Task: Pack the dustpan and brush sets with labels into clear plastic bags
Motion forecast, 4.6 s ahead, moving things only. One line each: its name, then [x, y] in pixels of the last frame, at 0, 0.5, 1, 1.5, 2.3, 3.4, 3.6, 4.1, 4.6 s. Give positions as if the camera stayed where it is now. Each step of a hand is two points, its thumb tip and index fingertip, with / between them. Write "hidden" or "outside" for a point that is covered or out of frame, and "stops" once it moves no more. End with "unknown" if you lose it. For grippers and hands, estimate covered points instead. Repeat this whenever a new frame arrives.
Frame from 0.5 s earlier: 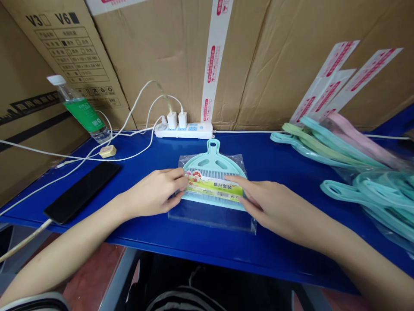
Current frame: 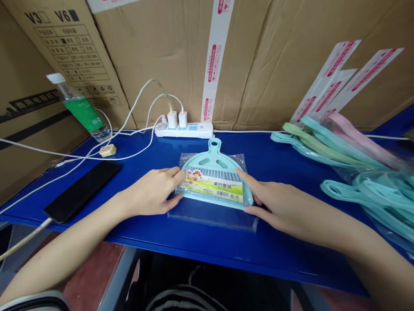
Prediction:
left hand: [178, 193]/[176, 191] [180, 197]/[182, 190] [190, 198]/[187, 187] [193, 198]/[181, 197] [195, 147]/[205, 146] [194, 184]/[200, 173] [189, 201]/[196, 195] [193, 201]/[196, 200] [192, 201]/[194, 205]
right hand: [246, 201]/[229, 168] [241, 198]/[230, 166] [240, 168]/[226, 159] [244, 169]/[222, 164] [237, 166]/[222, 162] [246, 169]/[231, 158] [246, 168]/[235, 168] [228, 203]/[228, 205] [223, 201]/[227, 208]

